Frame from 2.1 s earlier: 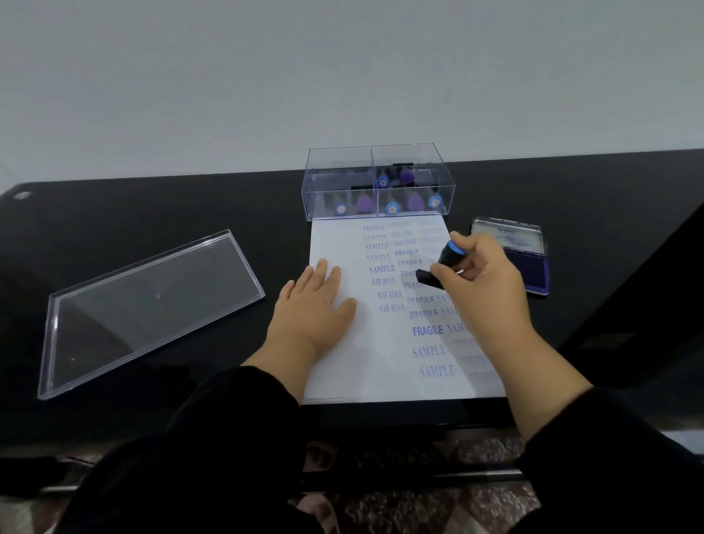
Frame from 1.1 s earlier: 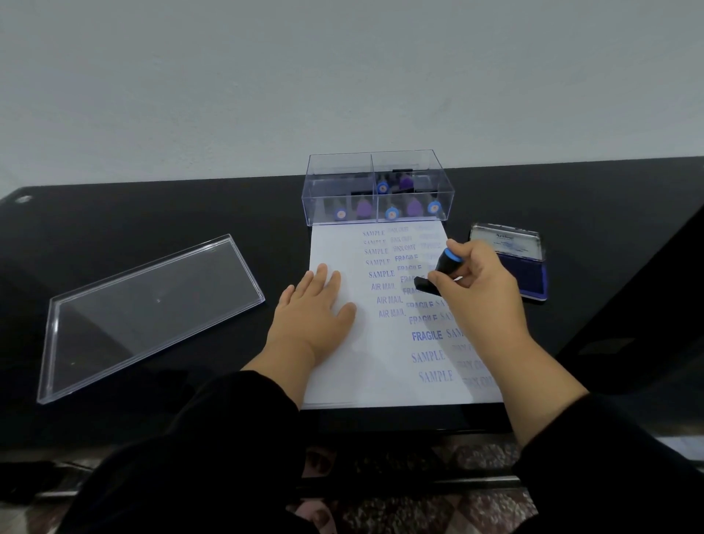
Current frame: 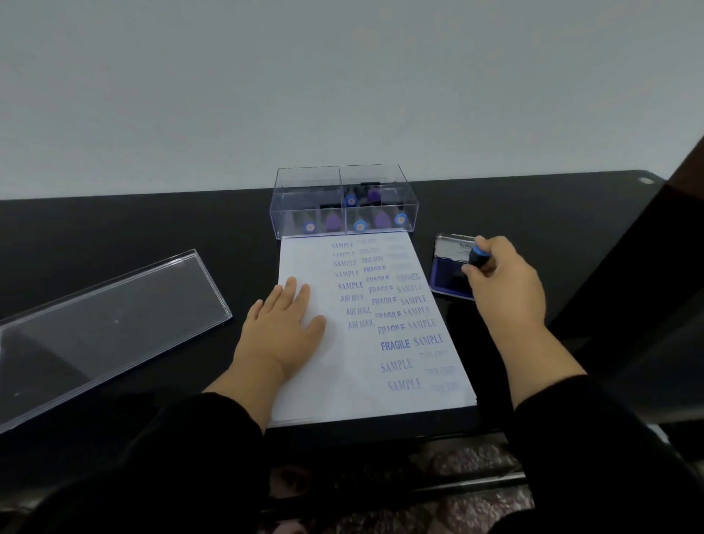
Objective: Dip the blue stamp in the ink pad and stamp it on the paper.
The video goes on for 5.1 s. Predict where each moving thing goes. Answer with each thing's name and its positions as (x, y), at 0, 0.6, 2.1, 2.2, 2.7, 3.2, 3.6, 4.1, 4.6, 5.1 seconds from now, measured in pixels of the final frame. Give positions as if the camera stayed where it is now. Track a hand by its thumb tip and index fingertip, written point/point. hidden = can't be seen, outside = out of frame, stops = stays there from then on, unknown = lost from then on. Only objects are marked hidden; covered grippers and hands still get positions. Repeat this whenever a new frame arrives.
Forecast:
blue-topped rubber stamp: (476, 261) (477, 266) (410, 281) (396, 288) (366, 312) (375, 307) (365, 318) (364, 323) (364, 323) (396, 293)
right hand: (469, 265)/(473, 244) (474, 271)/(475, 252) (401, 283)/(402, 261) (388, 291)/(387, 269) (360, 315)/(355, 294) (367, 313)/(365, 293) (360, 325)/(353, 304) (360, 329)/(351, 306) (358, 328)/(351, 304) (382, 298)/(390, 276)

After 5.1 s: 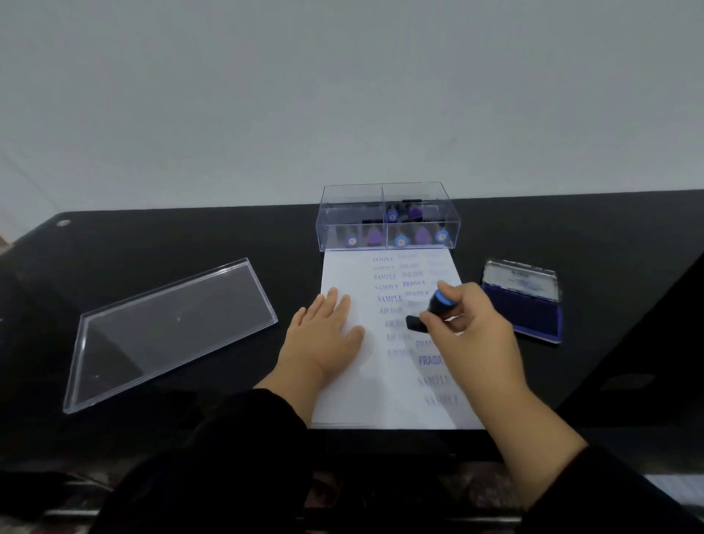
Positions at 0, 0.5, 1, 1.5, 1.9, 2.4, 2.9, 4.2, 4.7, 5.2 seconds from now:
blue-topped rubber stamp: (437, 308) (467, 306) (460, 304) (492, 292) (522, 289) (521, 290) (521, 292) (403, 351) (403, 356) (403, 358)
right hand: (422, 312)/(431, 291) (452, 301)/(469, 278) (446, 302)/(463, 278) (482, 293)/(488, 272) (518, 291)/(523, 271) (517, 293)/(520, 274) (516, 294)/(519, 275) (394, 357)/(389, 330) (394, 363)/(390, 342) (395, 367)/(392, 351)

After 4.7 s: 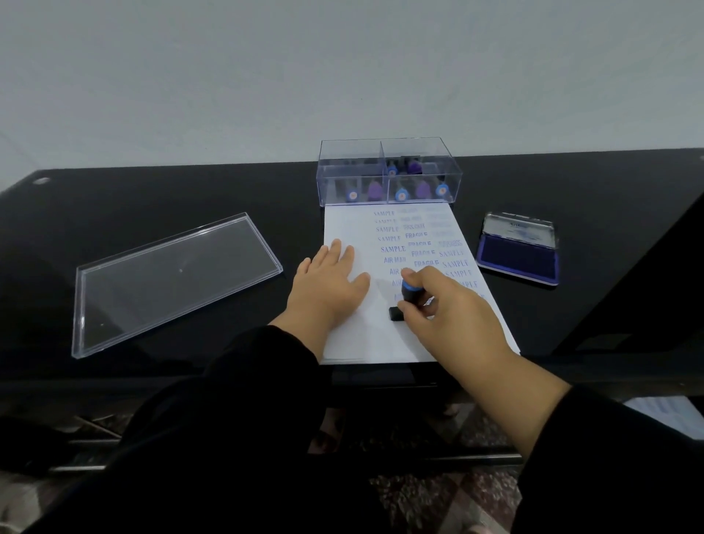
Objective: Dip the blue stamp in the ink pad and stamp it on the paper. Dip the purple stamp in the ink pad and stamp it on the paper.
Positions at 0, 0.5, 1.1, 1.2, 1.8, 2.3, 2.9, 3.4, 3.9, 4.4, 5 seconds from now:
blue-topped rubber stamp: (410, 296) (411, 298) (409, 296) (410, 296) (464, 263) (465, 261) (454, 223) (416, 126) (397, 115) (429, 130) (426, 153)
left hand: (361, 268)/(348, 240) (361, 269)/(348, 240) (362, 269)/(347, 240) (361, 269)/(347, 240) (359, 269)/(347, 240) (360, 269)/(348, 241) (357, 260)/(349, 247) (342, 165)/(333, 144) (348, 163)/(340, 148) (365, 156)/(359, 144) (379, 162)/(379, 147)
right hand: (402, 303)/(397, 283) (403, 307)/(400, 291) (402, 303)/(397, 286) (401, 302)/(397, 285) (445, 262)/(468, 239) (444, 260)/(468, 238) (439, 225)/(447, 200) (407, 136)/(413, 119) (396, 124)/(388, 118) (434, 124)/(425, 129) (434, 154)/(429, 154)

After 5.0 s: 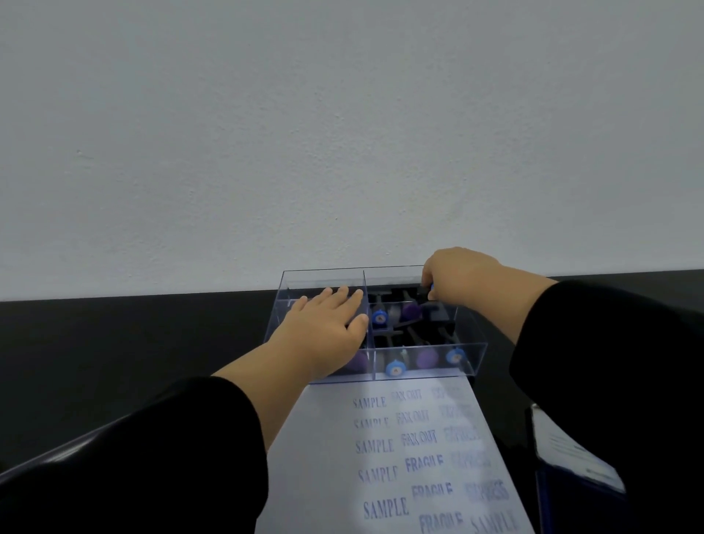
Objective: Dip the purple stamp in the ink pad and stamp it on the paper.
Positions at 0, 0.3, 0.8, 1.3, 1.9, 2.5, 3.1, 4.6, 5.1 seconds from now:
blue-topped rubber stamp: (426, 291) (435, 302) (441, 313) stops
purple-topped rubber stamp: (357, 360) (357, 360) (357, 360) (357, 360) (357, 360) (350, 338) (419, 357) outside outside
left hand: (360, 312)/(360, 284) (361, 311)/(364, 285) (361, 313)/(365, 286) (337, 313)/(335, 287) (301, 322)/(297, 292) (299, 321)/(295, 289) (300, 414)/(280, 355) outside outside
right hand: (436, 291)/(429, 286) (429, 302)/(423, 285) (440, 299)/(437, 305) (401, 274)/(398, 274) (338, 336)/(338, 345) (328, 314)/(330, 332) (395, 368)/(395, 369) outside outside

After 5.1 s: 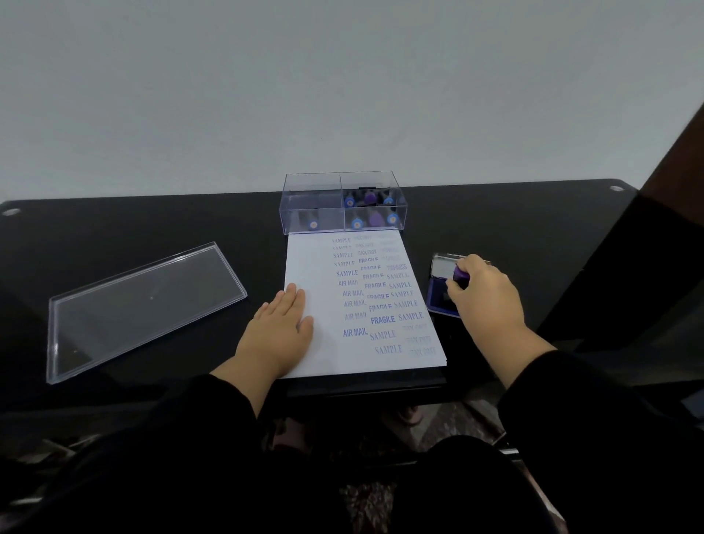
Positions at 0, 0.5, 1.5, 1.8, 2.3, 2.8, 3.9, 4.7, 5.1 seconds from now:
purple-topped rubber stamp: (461, 279) (435, 282) (356, 329) (357, 329) (395, 306) (400, 306) (462, 273) (461, 276) (443, 254)
left hand: (305, 312)/(298, 284) (304, 311)/(299, 283) (304, 312)/(298, 282) (305, 312)/(299, 282) (305, 312)/(299, 282) (304, 312)/(300, 283) (312, 294)/(302, 270) (312, 290)/(299, 265) (312, 287)/(302, 262)
right hand: (454, 277)/(461, 271) (425, 280)/(435, 277) (342, 329)/(349, 308) (342, 328)/(349, 307) (380, 300)/(392, 293) (385, 295)/(399, 287) (455, 270)/(460, 260) (454, 277)/(457, 267) (435, 251)/(440, 241)

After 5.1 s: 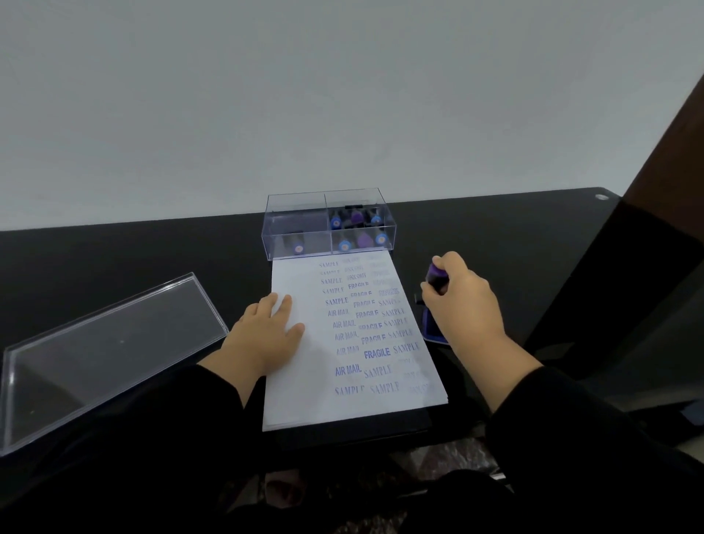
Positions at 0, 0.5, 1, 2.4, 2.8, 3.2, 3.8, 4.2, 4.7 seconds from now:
purple-topped rubber stamp: (436, 280) (336, 236) (301, 241) (328, 233) (327, 235) (327, 236) (352, 242) (430, 275) (452, 295)
right hand: (427, 278)/(432, 267) (326, 239)/(330, 222) (292, 243)/(296, 225) (320, 233)/(327, 221) (318, 235)/(325, 222) (318, 236)/(324, 222) (341, 243)/(349, 227) (420, 279)/(428, 265) (446, 298)/(449, 285)

